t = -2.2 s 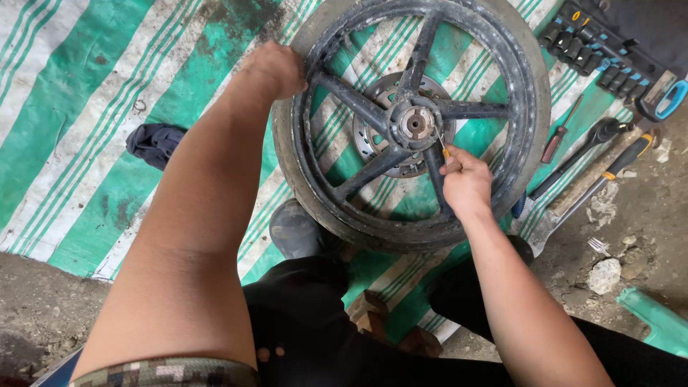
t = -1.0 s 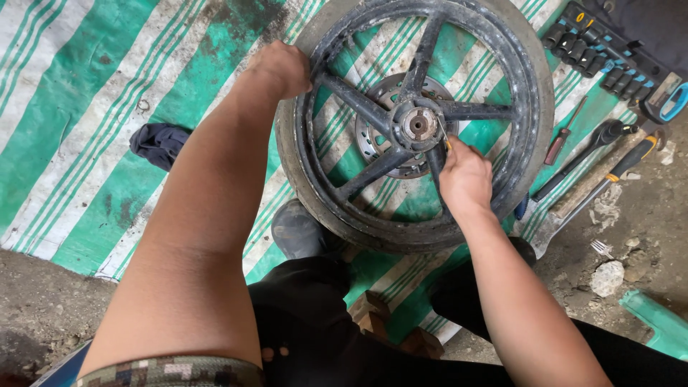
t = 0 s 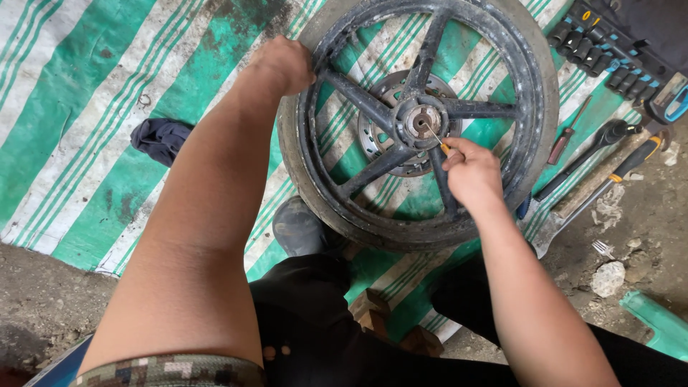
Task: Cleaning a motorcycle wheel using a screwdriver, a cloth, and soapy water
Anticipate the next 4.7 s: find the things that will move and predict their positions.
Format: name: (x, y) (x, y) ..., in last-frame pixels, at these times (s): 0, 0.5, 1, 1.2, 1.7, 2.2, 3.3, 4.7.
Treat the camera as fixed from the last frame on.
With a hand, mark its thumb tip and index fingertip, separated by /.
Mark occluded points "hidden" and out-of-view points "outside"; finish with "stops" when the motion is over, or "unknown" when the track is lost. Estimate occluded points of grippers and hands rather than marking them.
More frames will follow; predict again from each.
black five-spoke motorcycle wheel: (420, 120) (421, 120) (421, 121) (422, 122) (422, 122) (433, 128) (473, 131) outside
small orange-handled screwdriver: (443, 145) (445, 144) (448, 139) (449, 139) (511, 106) (494, 136) (642, 169) (593, 189)
left hand: (313, 77)/(299, 77) (310, 81)/(298, 78) (309, 77)/(299, 78) (308, 79)/(298, 79) (329, 65)/(313, 74) (373, 166)/(366, 155) (526, 267)/(518, 209) unknown
right hand: (457, 152)/(444, 141) (458, 145)/(445, 144) (458, 138)/(446, 137) (458, 137)/(446, 137) (517, 114)/(510, 91) (496, 156)/(487, 137) (645, 187)/(638, 164) (595, 198)/(588, 186)

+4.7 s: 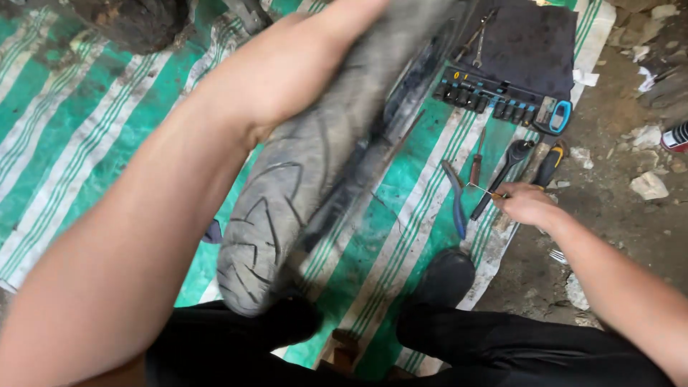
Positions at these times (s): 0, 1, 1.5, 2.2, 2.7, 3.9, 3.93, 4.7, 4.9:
black five-spoke motorcycle wheel: (339, 151) (341, 178) (337, 177) (341, 178) (343, 183) (343, 183) (343, 183) (342, 172) (343, 173)
small orange-handled screwdriver: (496, 195) (521, 205) (470, 189) (474, 172) (492, 170) hidden hidden hidden hidden
small dark blue rag: (213, 231) (213, 231) (213, 231) (213, 231) (160, 212) (142, 228) (128, 228) (225, 151) (226, 144)
left hand: outside/(404, 48) (409, 265)/(403, 230) (440, 172)/(439, 159) (404, 233)/(397, 232) (210, 213)/(201, 215) (272, 150)/(297, 127) (278, 147)/(298, 123) (265, 181)/(267, 180) (266, 180)/(271, 180)
right hand: (496, 201)/(495, 194) (509, 204)/(507, 199) (473, 202)/(467, 187) (474, 180)/(472, 171) (493, 178)/(488, 175) (297, 191)/(319, 180) (316, 183)/(331, 168) (342, 187)/(342, 174) (342, 194)/(341, 176)

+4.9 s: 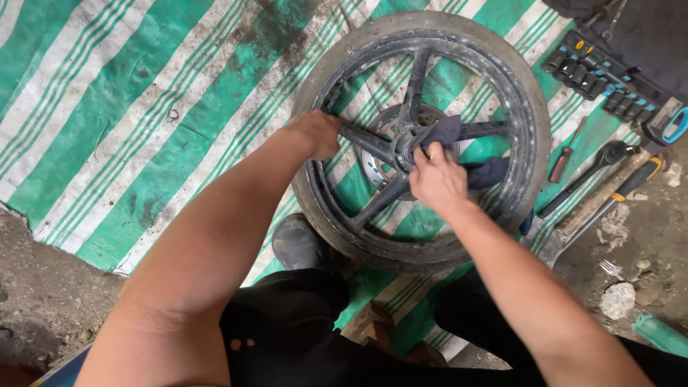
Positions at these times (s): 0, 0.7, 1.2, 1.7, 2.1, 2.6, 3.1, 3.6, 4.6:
small dark blue rag: (451, 145) (426, 150) (421, 137) (418, 137) (423, 140) (426, 143) (484, 172) (475, 170) (480, 157)
left hand: (335, 139)/(334, 138) (334, 127)/(332, 129) (329, 124)/(330, 126) (330, 125)/(331, 129) (333, 120)/(333, 122) (332, 123)/(331, 123) (339, 123)/(336, 126) stops
right hand: (415, 171)/(416, 148) (448, 156)/(445, 156) (429, 174)/(411, 158) (431, 164)/(425, 158) (434, 176)/(415, 159) (406, 182)/(425, 147) (498, 159)/(488, 138) (424, 178)/(423, 157) (438, 167)/(439, 167)

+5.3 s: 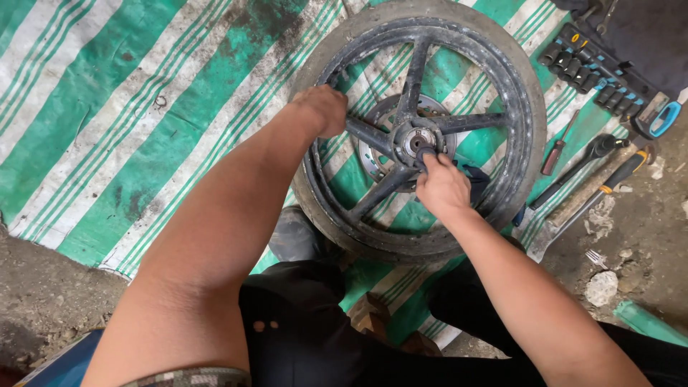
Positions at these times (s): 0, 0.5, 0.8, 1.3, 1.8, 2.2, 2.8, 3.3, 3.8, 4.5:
small dark blue rag: (471, 178) (471, 180) (463, 196) (467, 196) (466, 192) (456, 202) (424, 179) (501, 214) (458, 178) (463, 183)
left hand: (336, 111)/(335, 118) (332, 113)/(329, 119) (337, 116)/(335, 120) (334, 118)/(333, 120) (334, 122)/(333, 122) (337, 119)/(334, 121) (337, 118)/(333, 120) (349, 132)/(349, 136) (348, 138)/(340, 133) (350, 133)/(347, 127)
right hand: (425, 177)/(425, 159) (417, 170)/(425, 158) (412, 182)/(415, 169) (417, 179)/(423, 165) (411, 163)/(414, 151) (450, 169)/(437, 160) (429, 134)/(430, 138) (510, 218)/(506, 201) (391, 169)/(393, 147) (411, 182)/(404, 167)

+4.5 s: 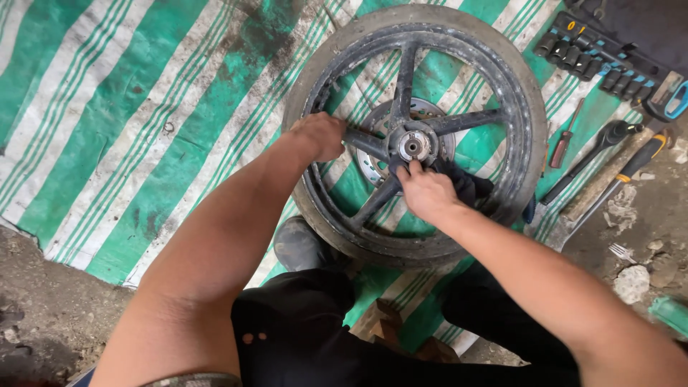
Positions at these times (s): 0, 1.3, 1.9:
black five-spoke motorcycle wheel: (414, 141) (431, 190) (431, 190)
small dark blue rag: (462, 183) (454, 118) (470, 184)
left hand: (343, 143)/(340, 137) (481, 189)/(446, 161) (525, 165)/(501, 88)
right hand: (410, 186)/(402, 171) (432, 67)/(410, 92) (421, 141)/(413, 137)

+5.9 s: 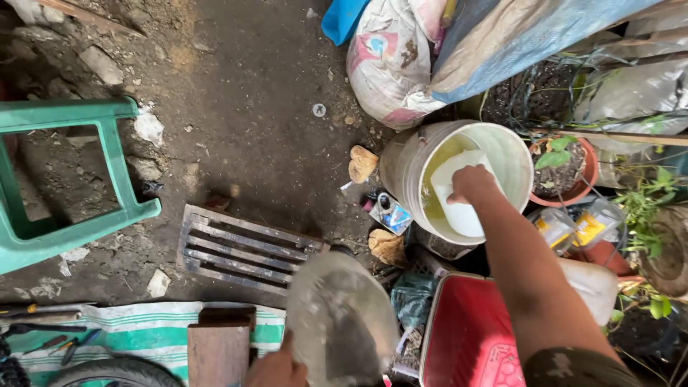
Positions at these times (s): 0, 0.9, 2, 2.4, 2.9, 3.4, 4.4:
clear plastic container: (342, 320) (330, 218) (368, 170) (356, 172) (357, 173) (362, 178) (241, 330)
white plastic pitcher: (460, 193) (447, 186) (440, 229) (426, 245) (451, 276) (434, 216) (391, 274)
left hand: (302, 363)/(290, 329) (320, 261)/(297, 239) (348, 206)/(331, 180) (339, 207)/(324, 186) (342, 207)/(330, 187) (349, 218)/(336, 195) outside/(212, 378)
right hand: (447, 204)/(459, 185) (445, 198)/(451, 192) (462, 264)/(489, 270) (440, 263)/(466, 270) (429, 241)/(450, 236) (469, 261)/(482, 251) (294, 289)/(299, 297)

